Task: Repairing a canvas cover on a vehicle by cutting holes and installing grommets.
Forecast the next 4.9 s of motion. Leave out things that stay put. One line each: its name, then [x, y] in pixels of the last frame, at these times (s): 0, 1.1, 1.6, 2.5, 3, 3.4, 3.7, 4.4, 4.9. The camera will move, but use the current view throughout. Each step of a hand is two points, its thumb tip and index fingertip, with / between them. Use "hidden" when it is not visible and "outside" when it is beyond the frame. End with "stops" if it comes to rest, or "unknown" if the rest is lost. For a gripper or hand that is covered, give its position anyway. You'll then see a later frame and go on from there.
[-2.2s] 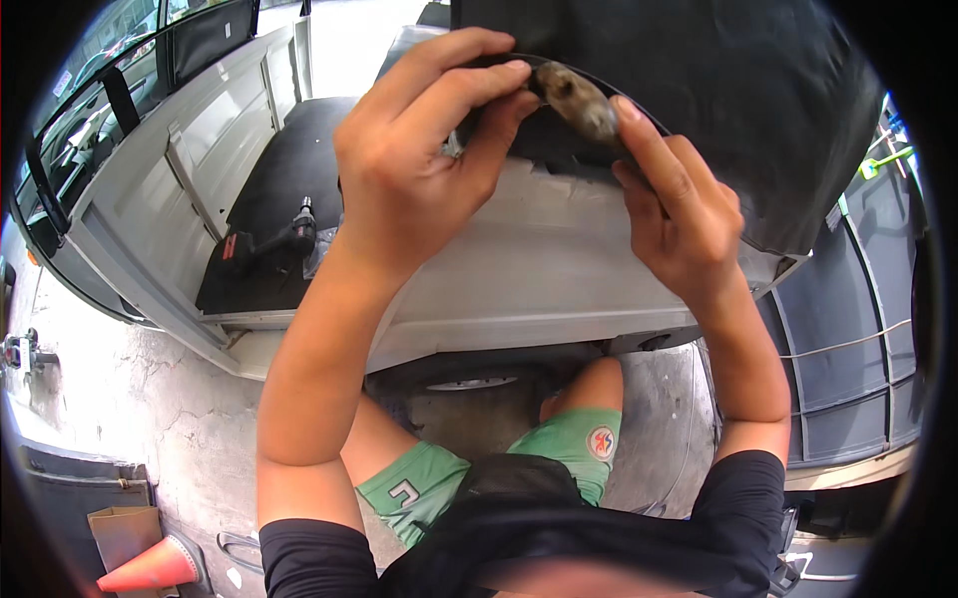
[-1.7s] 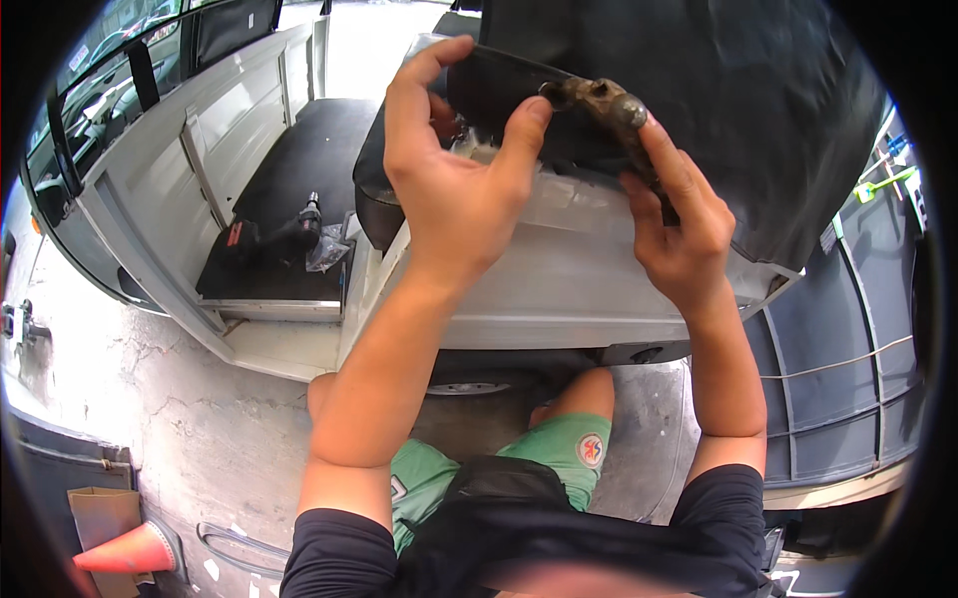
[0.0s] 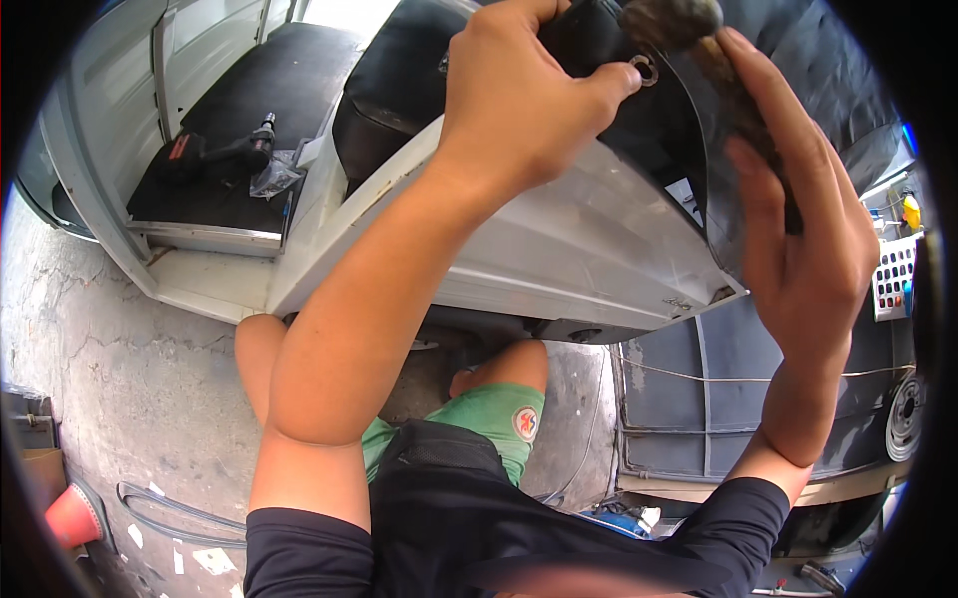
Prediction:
ball-peen hammer: [724, 82] [674, 129] [696, 83] [608, 221] [631, 147] [650, 142] [643, 132] [676, 129] [653, 127]
black canvas cover with metal grommet: [778, 75] [759, 107] [782, 160] [746, 124] [745, 122] [750, 126] [749, 122] [760, 127] [749, 132]
left hand: [634, 59]/[602, 48] [577, 33]/[573, 41] [616, 49]/[627, 23] [619, 52]/[573, 41] [621, 46]/[582, 36] [625, 41]/[579, 45] [608, 34]/[577, 45] [581, 14]/[560, 31] [583, 8]/[562, 24]
right hand: [761, 128]/[728, 46] [667, 166]/[683, 114] [667, 96]/[703, 63] [617, 210]/[621, 200] [629, 168]/[648, 127] [655, 165]/[675, 114] [644, 155]/[670, 104] [666, 155]/[706, 106] [639, 151]/[677, 104]

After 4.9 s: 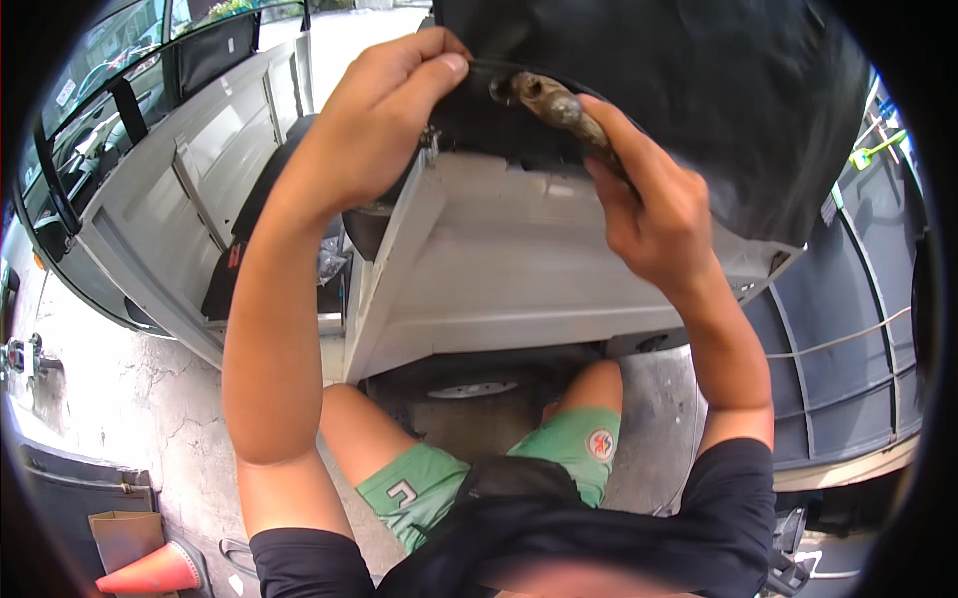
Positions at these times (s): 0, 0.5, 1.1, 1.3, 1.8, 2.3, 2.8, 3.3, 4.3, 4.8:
ball-peen hammer: [588, 132] [685, 325] [608, 264] [621, 239] [662, 252] [636, 227] [664, 240] [788, 306] [745, 262] [692, 148]
black canvas cover with metal grommet: [696, 82] [623, 111] [618, 124] [614, 131] [596, 167] [616, 150] [616, 136] [677, 66] [631, 108] [666, 77]
left hand: [459, 58]/[462, 77] [439, 235]/[476, 226] [487, 211]/[490, 203] [490, 215]/[493, 207] [472, 219]/[443, 193] [468, 192]/[430, 184] [447, 176]/[420, 174] [504, 177]/[470, 167] [498, 174]/[474, 98] [497, 191]/[490, 99]
right hand: [591, 161]/[595, 97] [625, 281]/[617, 276] [548, 240]/[537, 231] [541, 220]/[541, 217] [613, 234]/[595, 258] [576, 190]/[568, 217] [644, 197]/[629, 200] [792, 275]/[781, 265] [730, 229]/[712, 250] [646, 136]/[663, 129]

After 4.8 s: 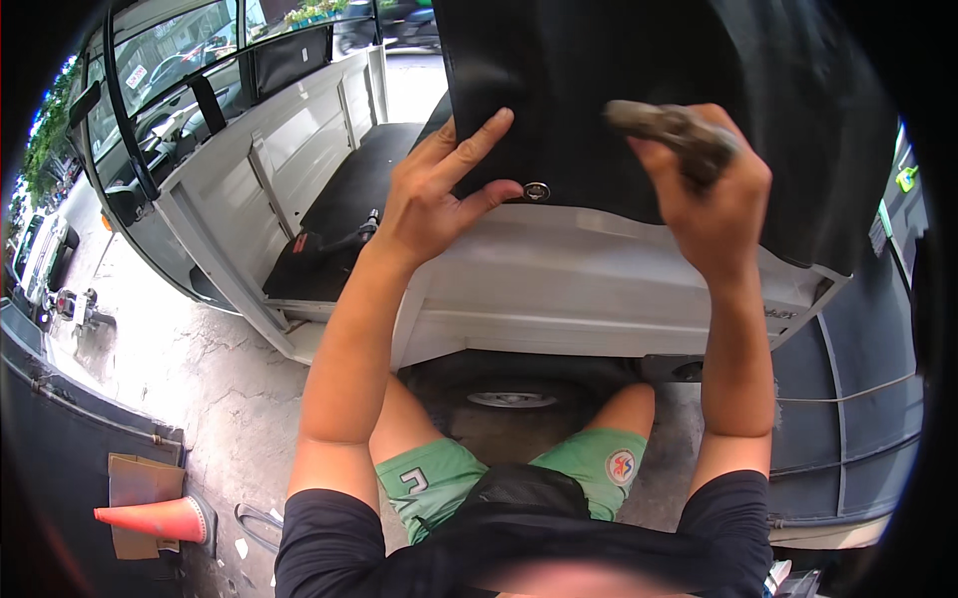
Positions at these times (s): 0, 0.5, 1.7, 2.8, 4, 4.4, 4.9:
ball-peen hammer: [692, 145] [673, 140] [770, 311] [707, 265] hidden hidden hidden
black canvas cover with metal grommet: [674, 82] [746, 126] [706, 199] [634, 145] outside outside outside
left hand: [520, 192]/[507, 110] [564, 133]/[590, 56] [502, 93]/[470, 45] [477, 185]/[461, 130] [504, 199]/[509, 156] [500, 205]/[508, 161] [493, 191]/[481, 149]
right hand: [645, 137]/[663, 129] [638, 134]/[666, 115] [753, 227]/[730, 220] [665, 191]/[671, 238] unknown

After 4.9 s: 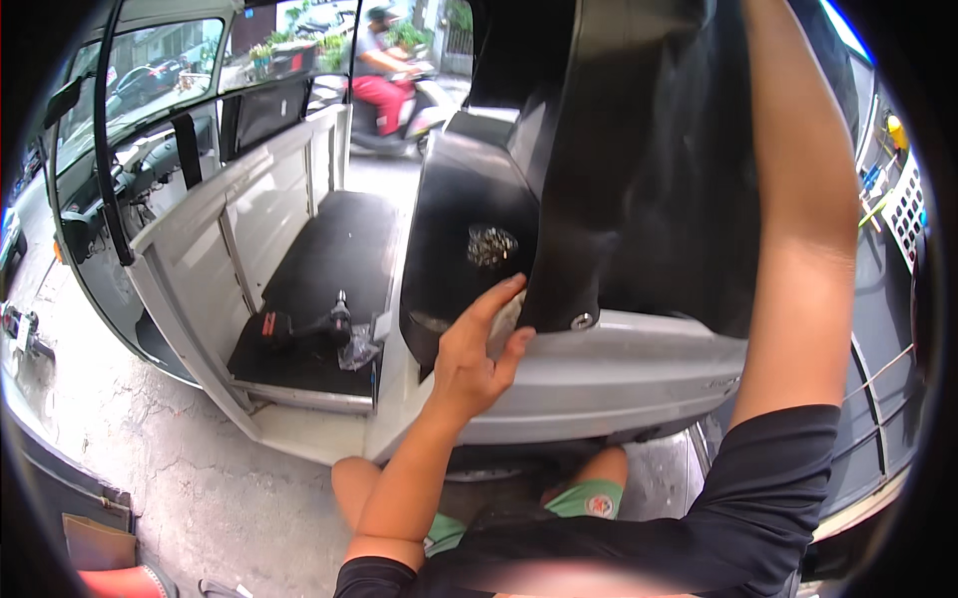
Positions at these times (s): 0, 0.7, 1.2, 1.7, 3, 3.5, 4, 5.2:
ball-peen hammer: [774, 71] [742, 340] [802, 333] [790, 291] hidden [804, 354] hidden [656, 362]
black canvas cover with metal grommet: [666, 149] [680, 213] [668, 197] [680, 201] [646, 242] [654, 282] [716, 330] [660, 294]
left hand: [528, 324]/[523, 285] [512, 283]/[498, 284] [479, 224]/[453, 242] [453, 205]/[433, 214] [534, 264]/[467, 282] [558, 264]/[519, 244] [572, 262]/[529, 243] [529, 312]/[525, 269]

